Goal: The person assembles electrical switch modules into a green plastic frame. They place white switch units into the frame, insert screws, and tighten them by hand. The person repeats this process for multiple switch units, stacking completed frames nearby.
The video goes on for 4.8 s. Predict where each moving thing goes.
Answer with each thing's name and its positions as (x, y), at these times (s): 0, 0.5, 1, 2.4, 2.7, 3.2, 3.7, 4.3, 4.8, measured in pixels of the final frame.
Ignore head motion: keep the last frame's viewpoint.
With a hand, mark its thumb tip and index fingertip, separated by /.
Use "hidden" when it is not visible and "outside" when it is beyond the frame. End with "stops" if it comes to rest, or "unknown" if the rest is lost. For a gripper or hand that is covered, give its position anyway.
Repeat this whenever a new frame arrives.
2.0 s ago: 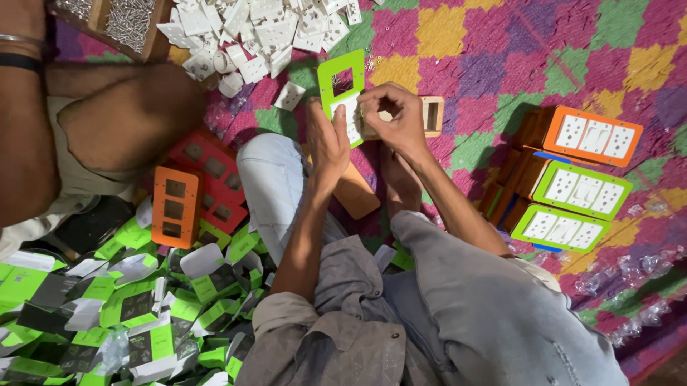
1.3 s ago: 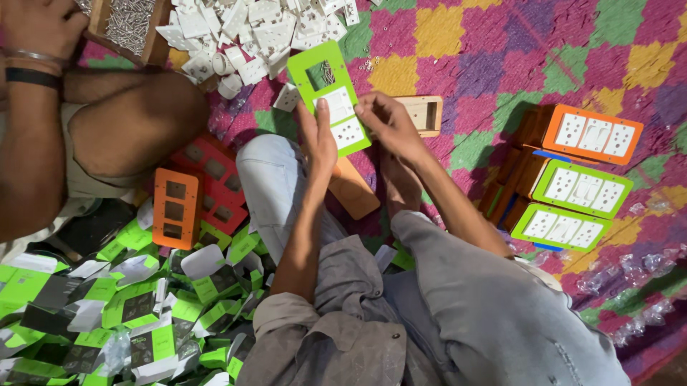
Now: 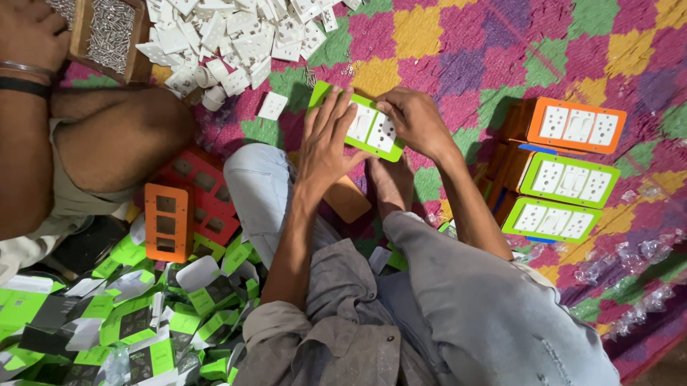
green plastic switch frame: (356, 121) (366, 133) (293, 100) (304, 102) (305, 102) (318, 100) (304, 101) (308, 102) (310, 103)
left hand: (370, 152)/(353, 106) (379, 159)/(348, 121) (273, 114)/(302, 98) (278, 104)/(307, 87) (279, 103)/(307, 86) (287, 97)/(317, 82) (275, 104)/(310, 86) (279, 106)/(306, 86) (282, 106)/(309, 87)
right hand: (379, 106)/(380, 104) (387, 84)/(379, 97) (348, 80)/(340, 69) (327, 111)/(322, 103) (328, 110)/(326, 103) (331, 112)/(330, 99) (331, 128)/(328, 106) (330, 117)/(326, 104) (331, 114)/(328, 104)

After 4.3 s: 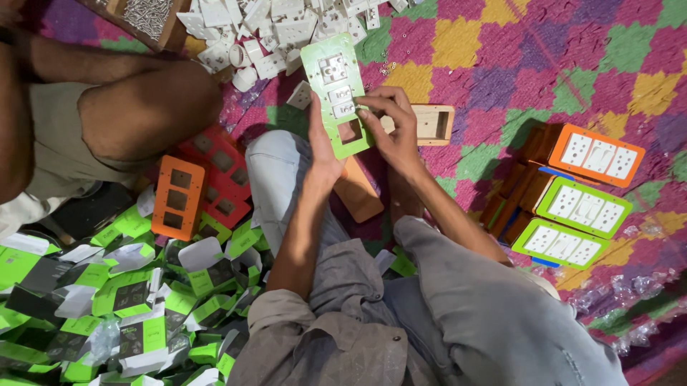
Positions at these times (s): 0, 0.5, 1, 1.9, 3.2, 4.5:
green plastic switch frame: (338, 96) (340, 98) (339, 98) (331, 95) (330, 96) (378, 91)
left hand: (310, 96)/(338, 80) (312, 97)/(340, 82) (311, 96)/(340, 81) (303, 96)/(336, 82) (301, 98)/(339, 85) (347, 104)/(343, 83)
right hand: (361, 114)/(359, 101) (363, 111)/(363, 100) (362, 112)/(364, 102) (356, 129)/(358, 111) (352, 130)/(363, 107) (377, 118)/(379, 99)

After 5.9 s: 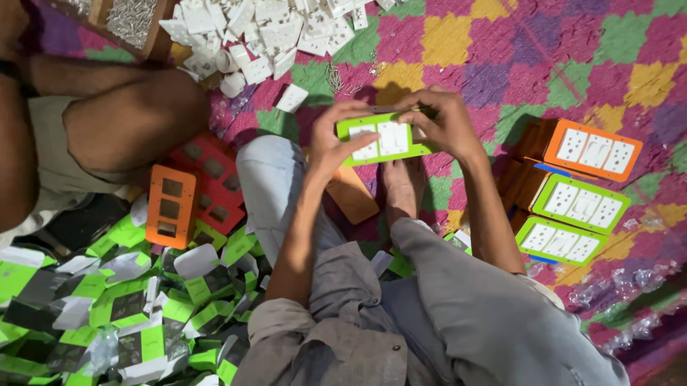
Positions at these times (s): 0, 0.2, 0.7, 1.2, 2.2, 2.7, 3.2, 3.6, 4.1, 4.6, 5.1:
green plastic switch frame: (386, 137) (387, 138) (384, 139) (388, 140) (367, 120) (373, 120) (361, 134) (354, 141) (358, 143) (357, 140) (355, 138)
white socket module: (291, 99) (291, 99) (286, 98) (294, 95) (398, 104) (403, 108) (387, 127) (380, 133) stops
left hand: (374, 137)/(361, 103) (387, 143)/(375, 122) (372, 143)/(368, 126) (381, 141)/(373, 122) (358, 124)/(343, 109) (365, 133)/(348, 111) (380, 156)/(361, 101) (374, 159)/(364, 109) (377, 161)/(368, 114) (382, 159)/(367, 109) (386, 154)/(367, 107)
right hand: (402, 119)/(400, 105) (397, 119)/(402, 109) (306, 107)/(285, 91) (309, 94)/(310, 85) (394, 128)/(403, 121) (413, 108)/(421, 85) (399, 123)/(400, 109) (385, 103)/(386, 91) (350, 95)/(351, 87) (395, 107)/(396, 102) (384, 125)/(383, 117)

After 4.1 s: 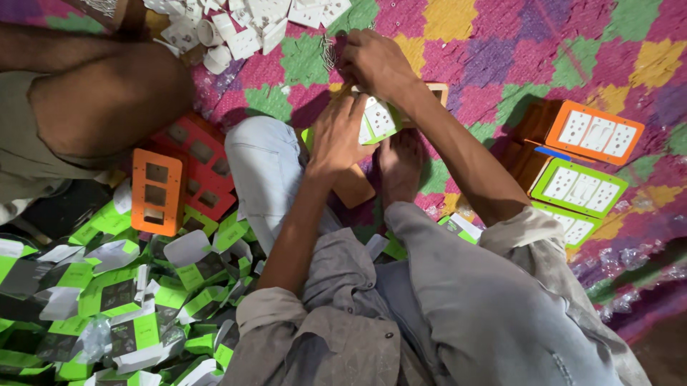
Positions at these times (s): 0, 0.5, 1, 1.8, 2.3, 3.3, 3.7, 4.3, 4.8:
green plastic switch frame: (353, 124) (352, 121) (351, 120) (352, 122) (359, 110) (308, 94) (324, 96) (335, 101) (342, 104)
white socket module: (379, 116) (380, 111) (379, 112) (379, 113) (378, 94) (299, 60) (320, 61) (336, 66) (343, 71)
left hand: (373, 143)/(364, 93) (379, 141)/(364, 88) (383, 136)/(364, 85) (373, 135)/(365, 84) (379, 125)/(362, 78) (291, 77)/(303, 64) (302, 75)/(333, 64) (312, 80)/(344, 80) (318, 80)/(347, 78)
right hand: (345, 72)/(346, 63) (393, 86)/(394, 80) (382, 105)/(381, 97) (378, 103)/(380, 94) (422, 64)/(420, 61) (363, 61)/(364, 49) (383, 43)/(385, 41) (363, 75)/(360, 65) (363, 76)/(360, 66)

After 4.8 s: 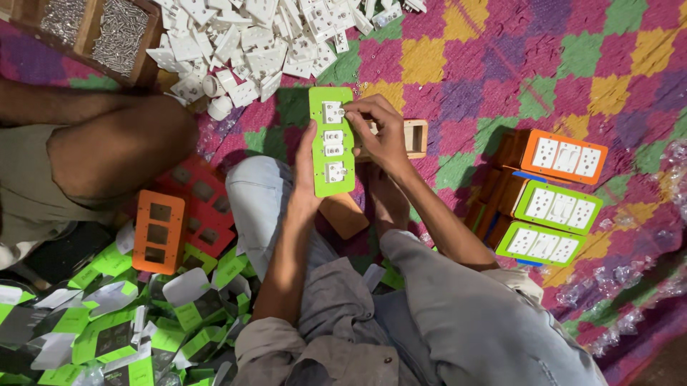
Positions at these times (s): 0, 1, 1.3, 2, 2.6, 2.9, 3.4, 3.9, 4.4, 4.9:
green plastic switch frame: (333, 142) (333, 144) (329, 144) (321, 141) (320, 139) (325, 139) (325, 142) (323, 140) (317, 141) (313, 141)
white socket module: (333, 113) (334, 114) (329, 114) (319, 108) (318, 107) (323, 110) (323, 111) (321, 110) (314, 110) (309, 109)
left hand: (311, 122)/(337, 119) (309, 124)/(340, 120) (304, 123)/(338, 124) (296, 121)/(328, 116) (293, 123)/(327, 114) (297, 122)/(335, 117) (295, 124)/(334, 116) (295, 125)/(331, 117) (288, 124)/(324, 116) (283, 123)/(320, 115)
right hand: (350, 116)/(347, 108) (350, 119)/(351, 110) (348, 121)/(348, 113) (344, 135)/(347, 108) (345, 130)/(348, 110) (349, 132)/(348, 113) (347, 131)/(347, 116) (350, 134)/(346, 113) (341, 133)/(340, 117) (341, 133)/(337, 114)

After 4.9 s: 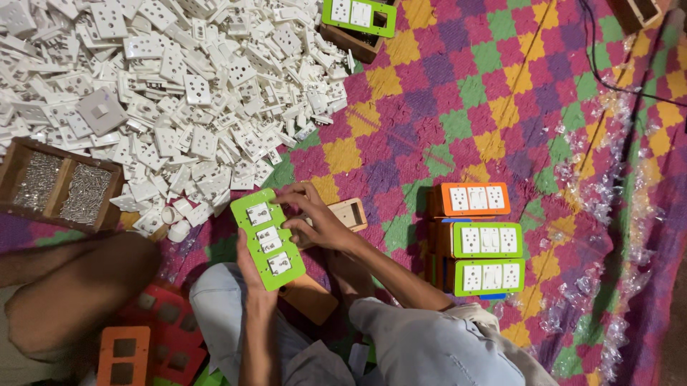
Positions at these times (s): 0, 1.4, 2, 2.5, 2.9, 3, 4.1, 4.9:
green plastic switch frame: (268, 239) (298, 234) (293, 246) (303, 250) (299, 242) (297, 243) (302, 265) (294, 251)
white socket module: (259, 213) (292, 215) (277, 226) (288, 231) (285, 224) (283, 224) (292, 243) (282, 232)
left hand: (238, 230)/(270, 216) (290, 222)/(279, 215) (284, 225)/(279, 220) (294, 226)/(291, 224) (289, 227)/(279, 222) (288, 224)/(279, 218) (297, 240)/(293, 233) (290, 230)/(282, 225)
right hand: (287, 225)/(279, 211) (311, 226)/(305, 208) (296, 208)/(291, 202) (235, 210)/(213, 196) (282, 176)/(278, 168) (299, 176)/(296, 170) (278, 203)/(269, 201) (301, 211)/(298, 207)

